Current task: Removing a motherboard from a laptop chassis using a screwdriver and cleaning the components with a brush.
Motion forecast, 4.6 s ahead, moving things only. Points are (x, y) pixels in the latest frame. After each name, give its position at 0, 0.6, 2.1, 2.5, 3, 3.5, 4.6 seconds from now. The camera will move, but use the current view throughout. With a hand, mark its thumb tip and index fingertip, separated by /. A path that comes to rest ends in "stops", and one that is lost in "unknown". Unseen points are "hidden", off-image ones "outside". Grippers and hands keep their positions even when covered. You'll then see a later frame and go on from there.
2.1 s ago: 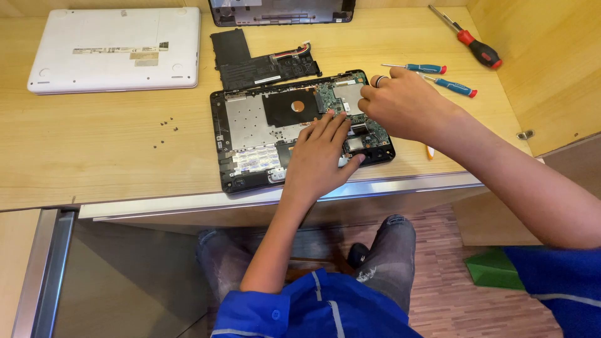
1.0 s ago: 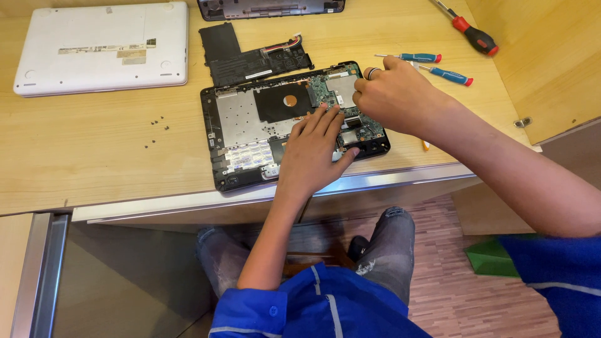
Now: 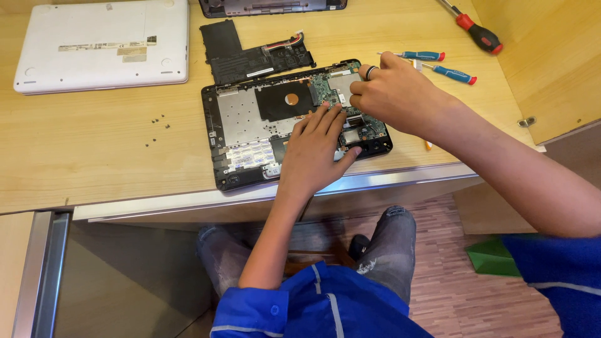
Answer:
small red precision screwdriver: hidden (344, 104) (373, 94) (375, 94) (376, 86) (396, 89) (383, 91)
tiny black screw: hidden (326, 109) (138, 134) (140, 138) stops
left hand: (359, 147)/(345, 113) (329, 121)/(323, 102) (132, 139)/(137, 133) (134, 140)/(139, 131) (151, 130)/(159, 121) (369, 152)/(358, 115) (367, 153)/(357, 116)
right hand: (381, 94)/(376, 107) (345, 107)/(344, 105) (370, 94)/(366, 91) (371, 94)/(369, 91) (384, 88)/(374, 85) (399, 89)/(397, 91) (386, 86)/(401, 84)

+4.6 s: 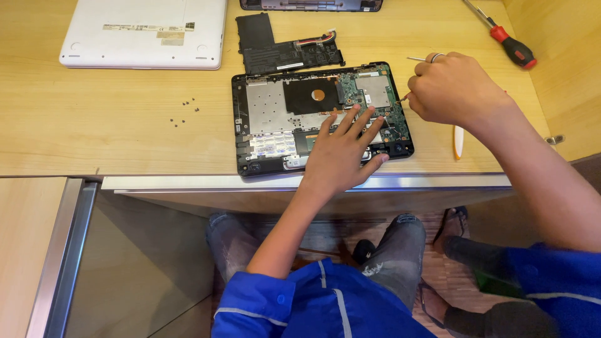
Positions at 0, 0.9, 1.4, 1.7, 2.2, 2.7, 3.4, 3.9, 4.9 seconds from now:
small red precision screwdriver: (408, 97) (402, 98) hidden hidden hidden hidden (400, 95) (371, 101) (409, 120)
tiny black screw: hidden hidden hidden hidden hidden hidden hidden (350, 108) (163, 118)
left hand: (387, 156)/(381, 118) (387, 156)/(381, 120) (386, 156)/(381, 121) (387, 156)/(381, 120) (386, 156)/(379, 121) (386, 156)/(379, 120) (386, 156)/(379, 121) (350, 118)/(348, 106) (159, 121)/(156, 124)
right hand: (412, 92)/(427, 91) (421, 91)/(410, 94) (416, 86)/(411, 93) (416, 89)/(420, 97) (422, 89)/(410, 96) (430, 89)/(417, 96) (421, 85)/(414, 87) (378, 99)/(378, 100) (415, 120)/(410, 121)

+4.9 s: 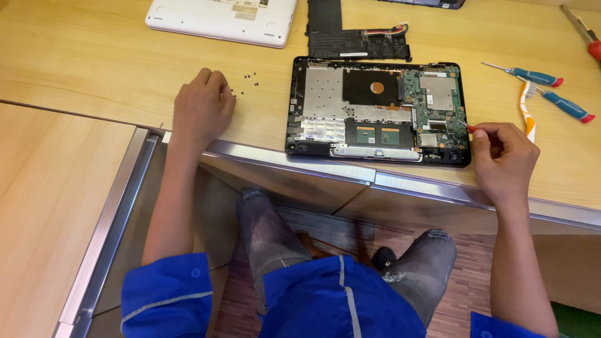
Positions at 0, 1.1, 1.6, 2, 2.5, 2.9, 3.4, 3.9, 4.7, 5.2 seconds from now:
small red precision screwdriver: (473, 130) (478, 130) (478, 132) (469, 115) (436, 93) (429, 94) hidden hidden hidden hidden
left hand: (224, 90)/(221, 92) (265, 70)/(265, 71) (399, 110)/(396, 82) (412, 129)/(415, 94) (409, 123)/(412, 93) (407, 124)/(408, 89) stops
right hand: (481, 131)/(475, 131) (482, 131)/(476, 130) (481, 134)/(476, 131) (466, 117)/(469, 116) (440, 89)/(445, 91) (432, 90)/(440, 92) (422, 90)/(424, 97) (413, 93)/(438, 85) (438, 85)/(434, 91) (426, 91)/(436, 87)

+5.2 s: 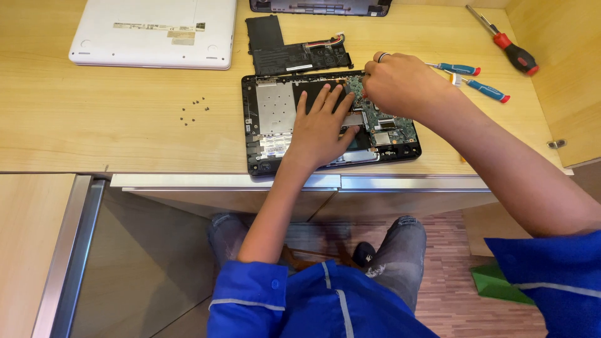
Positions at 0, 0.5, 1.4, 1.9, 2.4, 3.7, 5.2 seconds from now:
small red precision screwdriver: hidden hidden (373, 82) (370, 79) (423, 95) (414, 99) (427, 100)
tiny black screw: hidden hidden hidden (344, 89) (205, 103) (195, 115) (195, 115)
left hand: (358, 125)/(352, 93) (357, 126)/(352, 93) (345, 103)/(344, 87) (341, 92)/(339, 89) (193, 102)/(191, 111) (362, 106)/(349, 76) (365, 129)/(362, 99)
right hand: (369, 92)/(377, 87) (379, 87)/(369, 88) (378, 82)/(381, 78) (369, 84)/(368, 78) (417, 94)/(416, 91) (413, 100)/(412, 98) (420, 103)/(421, 102)

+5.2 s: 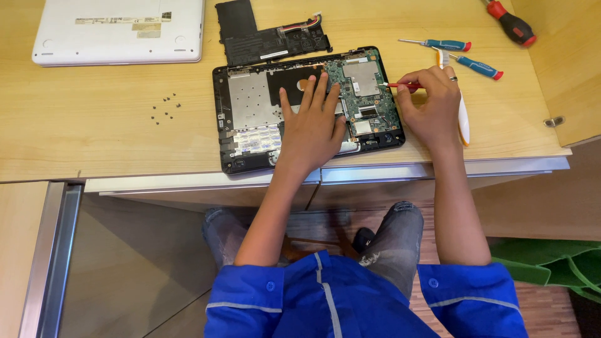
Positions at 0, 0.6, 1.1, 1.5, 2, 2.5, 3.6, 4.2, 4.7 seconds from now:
small red precision screwdriver: (408, 84) (384, 43) (381, 43) (379, 42) (375, 43) hidden (374, 43) stops
right hand: (400, 87)/(400, 86) (391, 33)/(386, 35) (387, 37)/(387, 38) (381, 39)/(398, 32) (390, 37)/(391, 39) (385, 36)/(390, 40) (377, 42)/(385, 35) (389, 35)/(387, 28) (396, 34)/(390, 30)

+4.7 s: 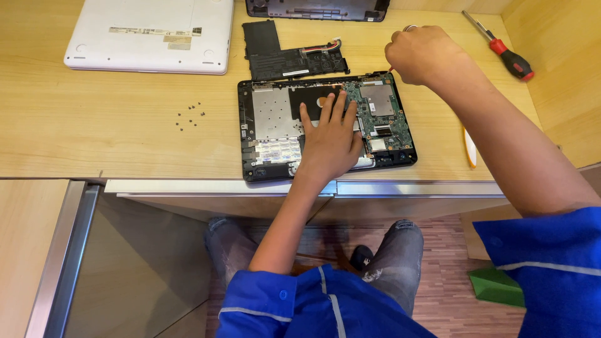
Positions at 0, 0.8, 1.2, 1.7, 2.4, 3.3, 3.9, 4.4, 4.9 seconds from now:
small red precision screwdriver: (392, 69) (369, 87) (388, 102) (399, 118) (401, 117) stops
tiny black screw: hidden (339, 94) (307, 99) (161, 121) (169, 117) (166, 118) (171, 116) stops
left hand: (359, 132)/(354, 103) (341, 102)/(335, 93) (308, 102)/(305, 97) (150, 122)/(152, 125) (158, 114)/(165, 119) (161, 116)/(162, 119) (148, 113)/(163, 119) (154, 115)/(168, 120) (154, 111)/(170, 98)
right hand: (410, 62)/(404, 59) (364, 92)/(368, 91) (385, 103)/(387, 105) (400, 121)/(401, 121) (403, 120)/(403, 119) (403, 120)/(403, 120) (403, 119)/(404, 119) (404, 120)/(404, 119) (402, 115)/(400, 116)

